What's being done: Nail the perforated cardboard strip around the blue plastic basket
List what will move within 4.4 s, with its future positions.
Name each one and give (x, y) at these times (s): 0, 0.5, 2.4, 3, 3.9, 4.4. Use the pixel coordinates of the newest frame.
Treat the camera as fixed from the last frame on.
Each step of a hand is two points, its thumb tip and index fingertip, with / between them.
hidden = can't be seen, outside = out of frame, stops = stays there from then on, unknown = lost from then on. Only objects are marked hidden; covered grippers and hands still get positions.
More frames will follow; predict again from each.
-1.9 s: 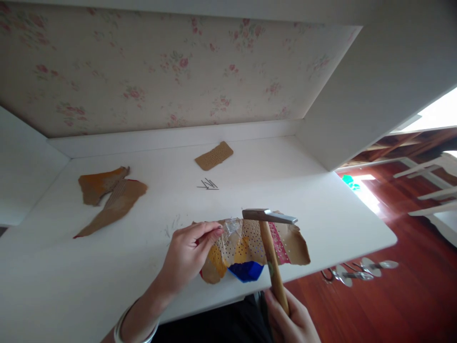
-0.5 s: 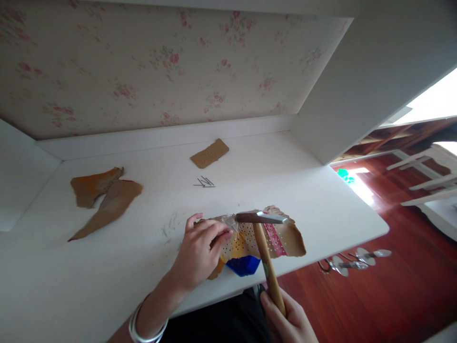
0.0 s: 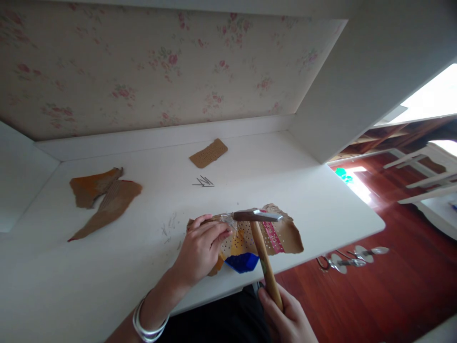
wooden-handled hammer: (260, 247) (260, 246) (314, 237) (329, 192) (276, 182) (276, 180)
perforated cardboard strip with red bands: (243, 237) (243, 237) (245, 234) (239, 220) (230, 220) (229, 220)
blue plastic basket: (241, 262) (241, 262) (241, 262) (249, 249) (249, 236) (249, 235)
left hand: (228, 233)/(232, 234) (228, 234)/(232, 236) (224, 235)/(233, 241) (226, 232)/(232, 234) (224, 222)/(226, 224) (221, 220)/(224, 223)
right hand: (260, 289)/(265, 307) (259, 288)/(263, 304) (277, 258)/(277, 266) (277, 210)/(294, 229) (256, 197)/(266, 209) (256, 197)/(267, 209)

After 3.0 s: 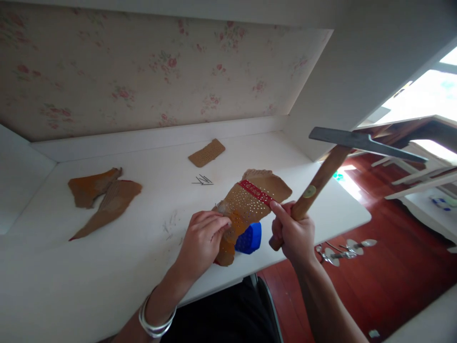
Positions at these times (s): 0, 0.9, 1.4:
wooden-handled hammer: (318, 184) (272, 178) (272, 176)
perforated cardboard strip with red bands: (239, 212) (230, 215) (229, 214)
blue plastic basket: (248, 238) (248, 228) (248, 227)
left hand: (227, 225)/(232, 226) (224, 216)/(226, 218) (222, 214)/(225, 217)
right hand: (273, 202)/(288, 220) (253, 193)/(262, 204) (253, 192)/(264, 203)

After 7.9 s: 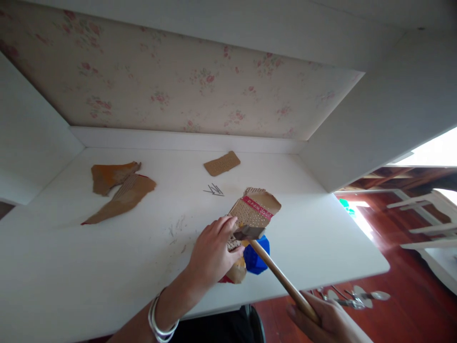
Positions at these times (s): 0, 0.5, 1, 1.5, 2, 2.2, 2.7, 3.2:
wooden-handled hammer: hidden hidden (300, 249) (292, 234) stops
small metal nail: hidden hidden hidden hidden hidden hidden (220, 195) (238, 227)
left hand: (238, 245)/(239, 219) (238, 245)/(239, 219) (239, 244)/(239, 219) (213, 223)/(216, 216) (207, 194)/(208, 194) (211, 192)/(212, 194) (217, 201)/(221, 199) (237, 228)/(236, 229)

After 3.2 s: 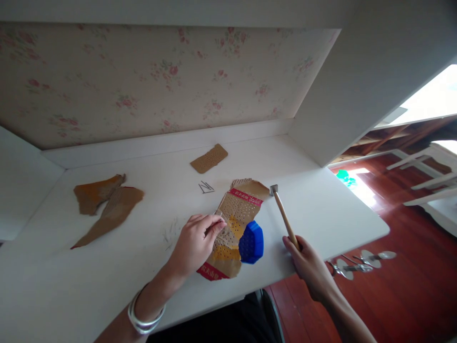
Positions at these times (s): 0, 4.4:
left hand: (224, 225)/(224, 225) (216, 229)/(227, 233)

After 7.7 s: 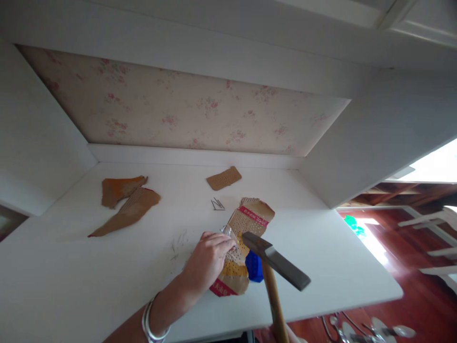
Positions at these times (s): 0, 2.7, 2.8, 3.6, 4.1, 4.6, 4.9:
wooden-handled hammer: hidden (296, 259) (295, 252) (285, 250) (285, 254) stops
small metal nail: hidden hidden hidden hidden (206, 214) (212, 238) (218, 239)
left hand: (227, 246)/(237, 251) (215, 223)/(209, 231) (211, 218)/(205, 223) (216, 213)/(214, 205) (202, 217)/(203, 217) (206, 238)/(209, 234) (213, 239)/(207, 228)

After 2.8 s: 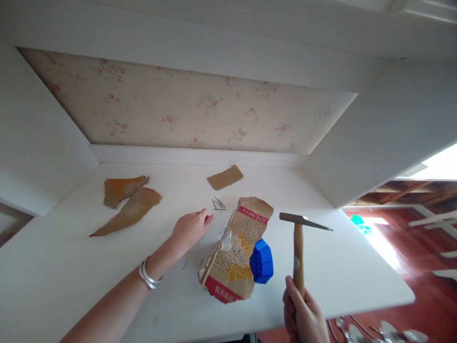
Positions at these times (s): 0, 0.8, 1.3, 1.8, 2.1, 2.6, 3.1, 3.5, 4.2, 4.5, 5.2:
wooden-handled hammer: (298, 253) (288, 251) (289, 255) stops
perforated cardboard strip with red bands: (237, 249) (237, 249) (237, 249) (237, 249) (237, 249) (237, 249) (239, 249) (239, 248) (240, 254) stops
small metal nail: hidden hidden (207, 213) (212, 238) (218, 239) (217, 246) (222, 249) (223, 251) (224, 250) (224, 265) (219, 267)
left hand: (212, 217)/(206, 222) (218, 212)/(216, 204) (203, 216)/(204, 217) (206, 238)/(209, 234) (213, 240)/(206, 228) (213, 248)/(212, 242) (215, 253)/(219, 250) (219, 255)/(223, 252) (220, 255)/(218, 249) (221, 264)/(221, 259) (215, 264)/(215, 265)
right hand: (287, 277)/(292, 299) (282, 267)/(284, 287) stops

